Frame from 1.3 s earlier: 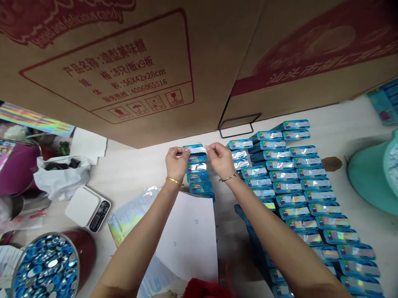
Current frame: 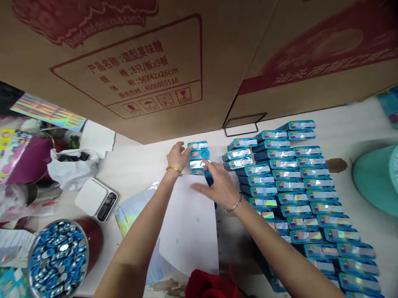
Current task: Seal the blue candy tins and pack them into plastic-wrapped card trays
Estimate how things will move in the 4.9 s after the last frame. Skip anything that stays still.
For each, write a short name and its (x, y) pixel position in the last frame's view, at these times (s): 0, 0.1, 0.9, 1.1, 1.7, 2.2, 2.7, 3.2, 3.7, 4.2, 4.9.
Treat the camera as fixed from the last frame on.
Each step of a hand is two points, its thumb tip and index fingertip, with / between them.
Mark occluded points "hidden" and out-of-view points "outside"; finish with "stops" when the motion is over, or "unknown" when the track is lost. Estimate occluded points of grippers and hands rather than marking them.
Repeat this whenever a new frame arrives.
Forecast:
white-backed holographic sticker sheet: (190, 223) (190, 226) (207, 249) (213, 243) (216, 242) (216, 241) (213, 236) (216, 251) (212, 255) (208, 242) (208, 242)
holographic seal sticker: hidden hidden hidden hidden hidden hidden (211, 213) (209, 183) (174, 168) (186, 153) (183, 151)
holographic seal sticker: hidden hidden hidden hidden hidden hidden hidden hidden (205, 196) (210, 174) (206, 172)
left hand: (190, 148)/(185, 145) (187, 152)/(186, 153) (208, 194)/(211, 197) (208, 193)/(211, 194) (210, 201)/(216, 198) (214, 210)/(216, 206) (218, 216)/(211, 215) (201, 199)/(209, 184) (198, 198)/(177, 175) (201, 173)/(184, 159) (200, 172)/(181, 158)
right hand: (197, 177)/(199, 163) (198, 194)/(192, 184) (216, 188)/(215, 189) (218, 186)/(218, 189) (216, 184)/(217, 188) (216, 184)/(216, 188) (218, 184)/(218, 187) (214, 192)/(215, 197) (215, 197)/(211, 192) (218, 173)/(222, 181) (217, 173)/(212, 170)

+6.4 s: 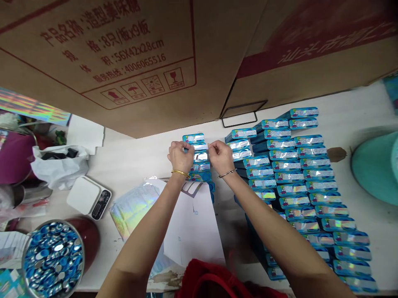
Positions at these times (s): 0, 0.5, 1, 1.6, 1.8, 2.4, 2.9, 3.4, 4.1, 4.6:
white-backed holographic sticker sheet: (192, 228) (192, 228) (189, 250) outside outside (376, 275) (341, 242) (309, 204) stops
holographic seal sticker: hidden hidden hidden hidden hidden outside (339, 153) (226, 178) (188, 169) (173, 167)
holographic seal sticker: hidden hidden hidden hidden hidden hidden hidden (266, 200) (213, 189) (209, 188)
left hand: (191, 147)/(191, 149) (192, 149)/(178, 146) (183, 181)/(184, 173) outside outside outside (314, 181)/(329, 159) (259, 204)/(223, 176) (204, 189)/(189, 171) (204, 186)/(177, 174)
right hand: (209, 145)/(210, 152) (208, 149)/(203, 148) (196, 207)/(193, 202) outside unknown

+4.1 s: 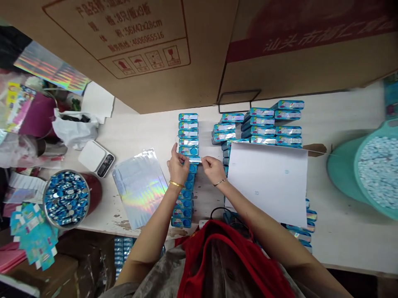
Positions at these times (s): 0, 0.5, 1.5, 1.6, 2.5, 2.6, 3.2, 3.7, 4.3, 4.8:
holographic seal sticker: (176, 140) (164, 138) (194, 150) (194, 150) (191, 149) stops
holographic seal sticker: hidden hidden hidden hidden hidden hidden hidden (257, 157) (272, 133) (189, 153)
left hand: (187, 159)/(177, 143) (188, 158)/(167, 144) (186, 150)/(185, 152) (186, 150)/(185, 152) (196, 132)/(187, 123) (236, 119)/(237, 116) (248, 146)/(249, 144) (255, 165)/(254, 164) (255, 152)/(270, 136) (205, 179)/(186, 160)
right hand: (202, 159)/(203, 167) (200, 168)/(198, 156) (202, 147)/(204, 154) (201, 147)/(204, 154) (228, 138)/(227, 130) (270, 133)/(272, 126) (266, 143)/(259, 145) (260, 139)/(254, 144) (266, 138)/(261, 143) (236, 180)/(222, 171)

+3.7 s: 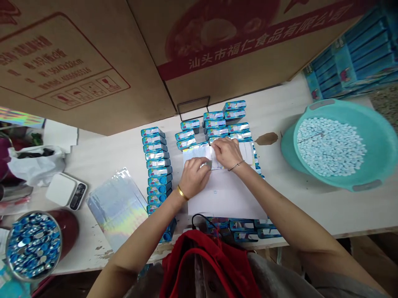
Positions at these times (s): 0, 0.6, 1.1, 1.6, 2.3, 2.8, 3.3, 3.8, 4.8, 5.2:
white-backed holographic sticker sheet: (225, 184) (231, 185) (235, 180) (235, 180) (235, 180) (235, 180) (235, 180) (235, 180) (230, 183) (231, 182)
holographic seal sticker: (206, 164) (213, 141) (139, 173) (141, 172) (140, 169) (140, 196) (161, 197) (164, 192) (157, 193) (157, 193)
holographic seal sticker: hidden hidden (172, 195) (163, 189) (163, 184) (159, 185) stops
left hand: (209, 170)/(209, 169) (209, 158)/(216, 142) (162, 195)/(144, 180) (156, 189)/(141, 178) (158, 183)/(138, 174) (145, 199)/(142, 198) (155, 197)/(153, 200) (158, 194)/(153, 194) (205, 155)/(205, 145) (201, 156)/(200, 155)
right hand: (213, 144)/(212, 149) (218, 143)/(217, 147) (187, 191)/(182, 183) (168, 188)/(173, 194) (170, 190)/(171, 178) unknown

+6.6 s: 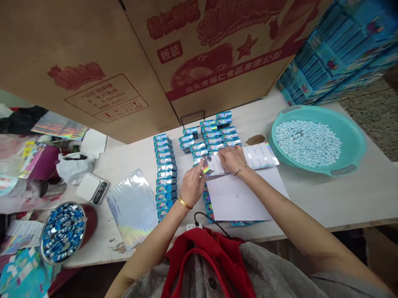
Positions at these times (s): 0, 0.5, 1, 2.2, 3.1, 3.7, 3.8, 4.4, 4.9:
white-backed holographic sticker sheet: (244, 186) (245, 188) (245, 188) (245, 188) (245, 188) (244, 189) (245, 188) (238, 194) (237, 191)
holographic seal sticker: (203, 159) (156, 187) (155, 176) (166, 204) (170, 198) (166, 198) stops
holographic seal sticker: (206, 169) (175, 201) (169, 192) (166, 190) stops
left hand: (204, 175)/(203, 158) (169, 200)/(159, 186) (163, 192)/(155, 179) (163, 203)/(161, 205) (168, 199)/(155, 195) (201, 167)/(200, 160) (211, 167)/(209, 159) (203, 167)/(204, 166) (200, 184)/(200, 186)
right hand: (219, 153)/(219, 156) (178, 197)/(184, 203) (175, 189)/(179, 194) (170, 199)/(176, 203) (175, 204)/(174, 195) (221, 173)/(216, 168) (221, 178)/(217, 173) (208, 163)/(211, 168) (209, 161)/(210, 162)

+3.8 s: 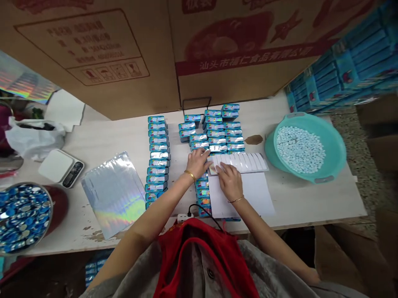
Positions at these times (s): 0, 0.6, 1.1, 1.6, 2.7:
white-backed holographic sticker sheet: (240, 186) (233, 192) (233, 189) (238, 194) (238, 194)
holographic seal sticker: hidden hidden (203, 179) (167, 222) (161, 199)
left hand: (210, 162)/(209, 153) (204, 161)/(204, 159) (202, 180)/(201, 182) (161, 221)/(156, 222) (158, 198)/(142, 192)
right hand: (220, 175)/(215, 168) (210, 157)/(211, 162) (211, 155)/(211, 156) (172, 218)/(176, 222) (168, 209)/(166, 198)

